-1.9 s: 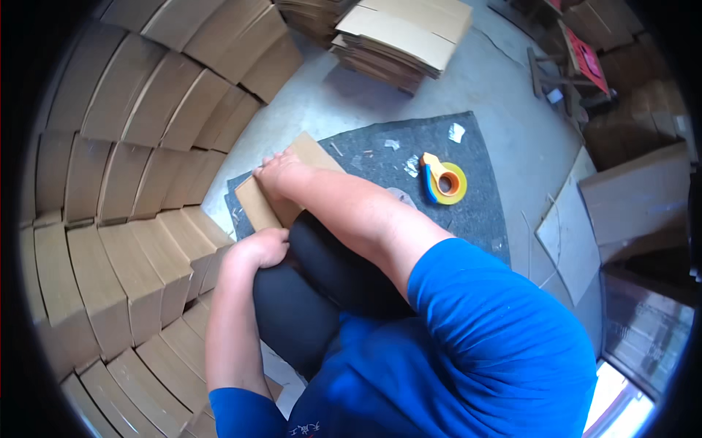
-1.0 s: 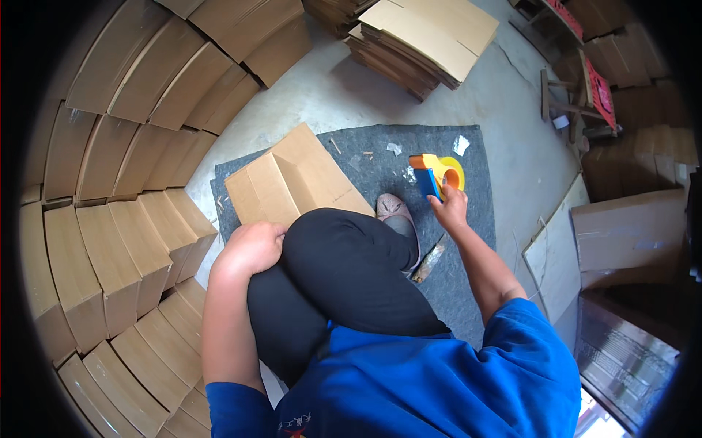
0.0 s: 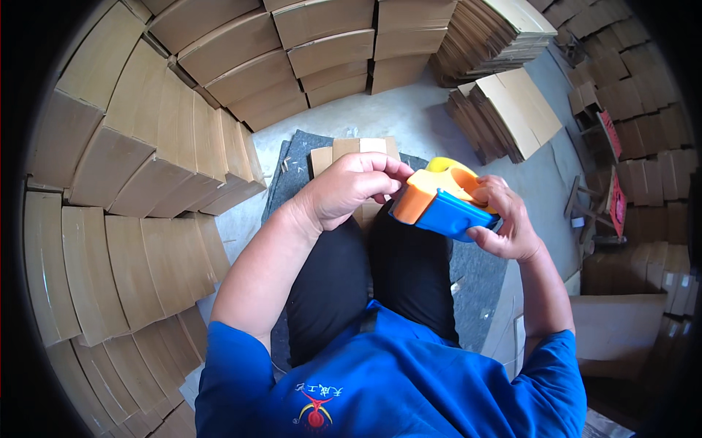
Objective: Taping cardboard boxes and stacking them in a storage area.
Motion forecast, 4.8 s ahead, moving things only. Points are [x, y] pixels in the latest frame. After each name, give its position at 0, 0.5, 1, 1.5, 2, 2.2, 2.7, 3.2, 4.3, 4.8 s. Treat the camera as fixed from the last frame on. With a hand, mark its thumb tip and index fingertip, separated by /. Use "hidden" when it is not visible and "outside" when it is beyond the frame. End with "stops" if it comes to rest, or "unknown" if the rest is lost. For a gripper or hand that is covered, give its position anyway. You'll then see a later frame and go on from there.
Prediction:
brown cardboard box: [362, 151] [362, 151] [362, 151] [360, 175] [361, 163] [363, 166] [362, 171] [354, 188] [361, 191] [361, 191]
blue and orange tape dispenser with yellow roll: [444, 203] [425, 144] [399, 134] [399, 136] [407, 132] [417, 130] [413, 138] [413, 149] [462, 248] [442, 246]
left hand: [394, 183]/[412, 176] [321, 139]/[326, 140] [327, 157]/[324, 159] [333, 181]/[325, 177] [368, 154]/[359, 147] [365, 154]/[357, 149] [360, 153]/[354, 151] [315, 149]/[328, 156] [375, 175]/[409, 189] [332, 220]/[334, 223]
right hand: [472, 233]/[475, 201] [450, 147]/[458, 150] [420, 145]/[433, 153] [421, 148]/[432, 157] [420, 150]/[428, 159] [427, 150]/[437, 158] [414, 163]/[430, 168] [394, 180]/[385, 159] [484, 220]/[482, 195] [447, 226]/[454, 223]

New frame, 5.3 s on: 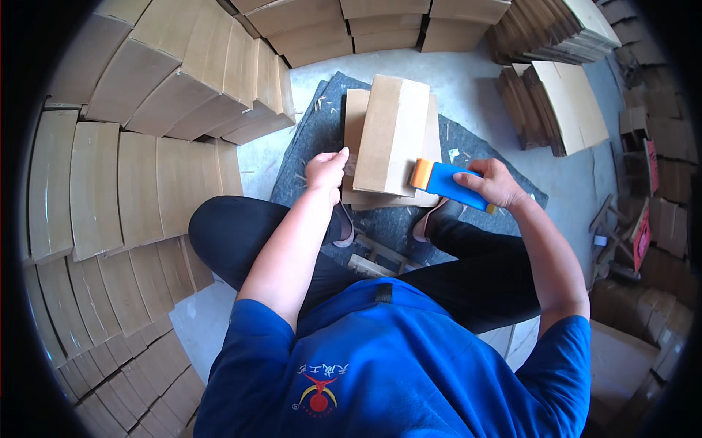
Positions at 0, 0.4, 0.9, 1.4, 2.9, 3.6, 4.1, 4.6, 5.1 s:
brown cardboard box: [392, 137] [392, 137] [393, 130] [385, 132] [392, 139] [401, 141] [411, 137] [407, 130] [407, 130]
blue and orange tape dispenser with yellow roll: [453, 184] [447, 186] [446, 186] [449, 190] [455, 225] [487, 189] [512, 173] [448, 177] [439, 176]
left hand: [348, 147]/[345, 156] [341, 176]/[330, 173] [398, 185]/[395, 151] [395, 196]/[384, 151] [355, 138]/[332, 136] [378, 131]/[341, 105] [358, 128]/[349, 136] [385, 141]/[412, 156] [396, 160]/[403, 161]
right hand: [457, 177]/[468, 182] [453, 180]/[461, 183] [451, 179]/[463, 186] [452, 183]/[462, 187] [418, 225]/[423, 214] [458, 193]/[463, 181] [510, 179]/[516, 159] [463, 188]/[460, 156] [449, 172]/[450, 158]

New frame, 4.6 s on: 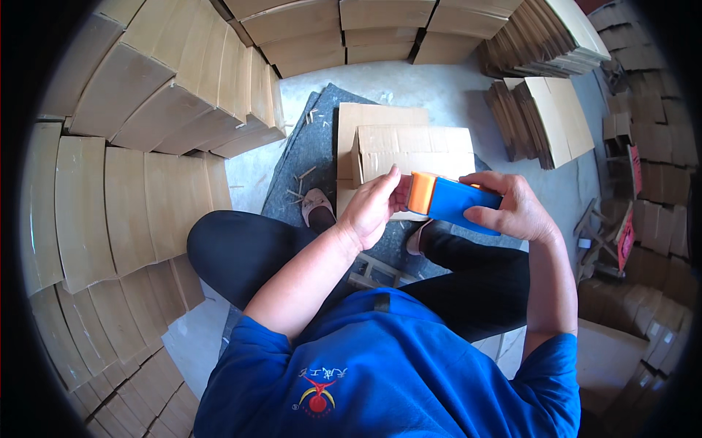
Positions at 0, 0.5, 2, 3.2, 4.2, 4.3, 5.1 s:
brown cardboard box: [411, 153] [411, 153] [394, 155] [405, 157] [407, 159] [406, 159] [425, 155]
blue and orange tape dispenser with yellow roll: [454, 203] [445, 200] [433, 147] [433, 147] [450, 151] [457, 152] [492, 158]
left hand: [390, 164]/[415, 178] [399, 181]/[406, 183] [339, 146]/[339, 152] [353, 144]/[365, 151] [373, 142]/[338, 130] [373, 142]/[338, 129] [397, 148]/[391, 120]
right hand: [470, 214]/[464, 181] [455, 198]/[453, 181] [380, 196]/[355, 177] [383, 189]/[362, 173] [455, 142]/[468, 149] [464, 143]/[475, 150] [502, 151]/[505, 155]

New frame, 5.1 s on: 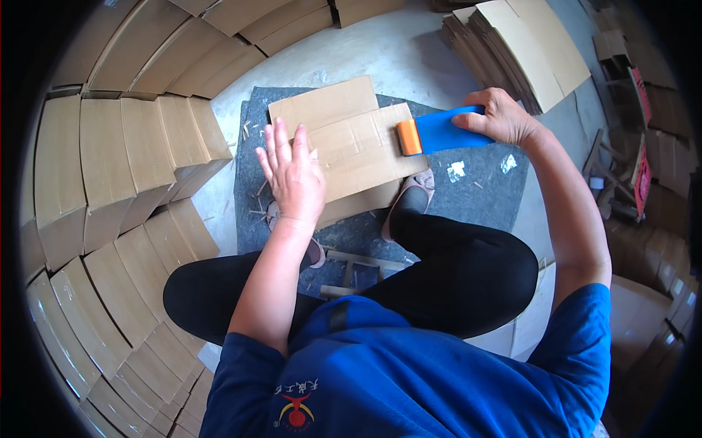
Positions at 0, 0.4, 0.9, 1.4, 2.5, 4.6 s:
blue and orange tape dispenser with yellow roll: [444, 130] [446, 132] [485, 129] [470, 137] [451, 149] [457, 172]
left hand: [321, 153]/[302, 125] [415, 178]/[382, 120] [411, 181]/[379, 123] [437, 162]/[405, 105] [402, 180]/[403, 119] [289, 169]/[292, 170]
right hand: [454, 120]/[466, 118] [453, 119]/[466, 125] [490, 119]/[501, 122] [472, 130]/[487, 131] [427, 176]/[428, 150] [406, 130]/[415, 138]

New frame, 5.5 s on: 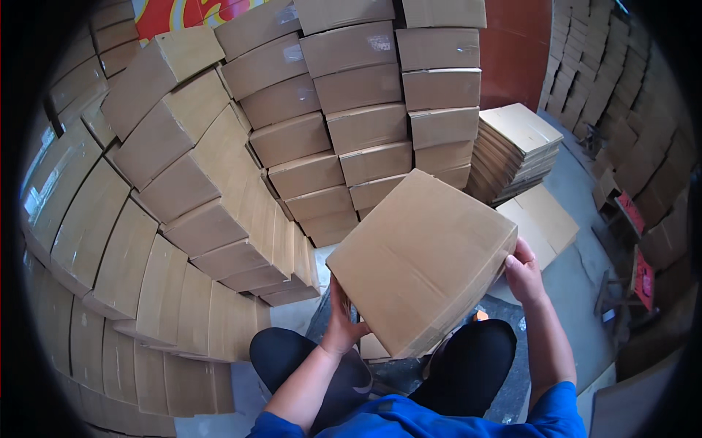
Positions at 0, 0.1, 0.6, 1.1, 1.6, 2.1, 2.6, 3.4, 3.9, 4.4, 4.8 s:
brown cardboard box: [422, 261] [426, 249] [436, 294] [434, 296] [427, 306] [430, 314] [419, 279] [320, 342] [330, 352] [314, 366] [317, 360]
small wooden folding stool: [393, 392] [393, 392] [393, 392] [393, 392] [393, 392] [393, 392] [393, 392] [389, 395] [389, 433] outside outside
left hand: [377, 314]/[334, 275] [370, 320]/[324, 272] [380, 318]/[375, 308] [370, 325]/[382, 322] [406, 344]/[399, 340] [398, 320]/[389, 318] [384, 301]/[382, 303] [279, 347]/[278, 346] [289, 362]/[295, 363] [278, 373]/[284, 374] [274, 382]/[278, 380]
right hand: [503, 259]/[500, 231] [516, 249]/[506, 228] [480, 258]/[479, 256] [451, 257]/[453, 256] [454, 285]/[458, 275] [462, 331]/[467, 329] [451, 308]/[445, 307] [407, 397]/[406, 387] outside outside outside

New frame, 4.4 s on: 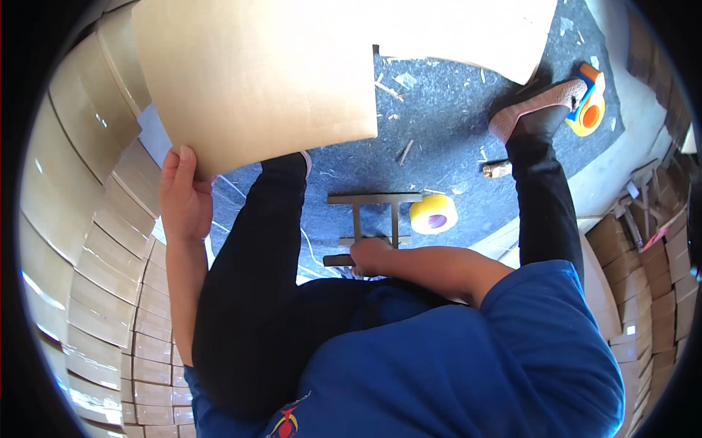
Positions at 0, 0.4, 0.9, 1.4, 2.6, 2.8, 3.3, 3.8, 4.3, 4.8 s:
brown cardboard box: [258, 77] [264, 60] [204, 97] [252, 91] [228, 165] [209, 203] [181, 156] [170, 168] [164, 172] [173, 164]
small wooden folding stool: [373, 230] [371, 216] [392, 218] hidden hidden hidden hidden hidden hidden hidden
left hand: [185, 149]/[197, 139] [190, 164]/[194, 154] [180, 225]/[180, 215] [200, 171]/[201, 165] [250, 213]/[259, 190] [242, 231]/[256, 208] [210, 192]/[226, 179] [217, 186]/[232, 179] [319, 257]/[314, 246] [209, 185]/[224, 176]
right hand: [360, 270]/[364, 261] [369, 247]/[364, 233] [387, 173]/[391, 146] [327, 101]/[348, 53] [264, 160]/[276, 115] [234, 193]/[226, 149] [211, 153]/[213, 113] [301, 181]/[303, 155] [357, 178]/[366, 166] [207, 142]/[203, 100]

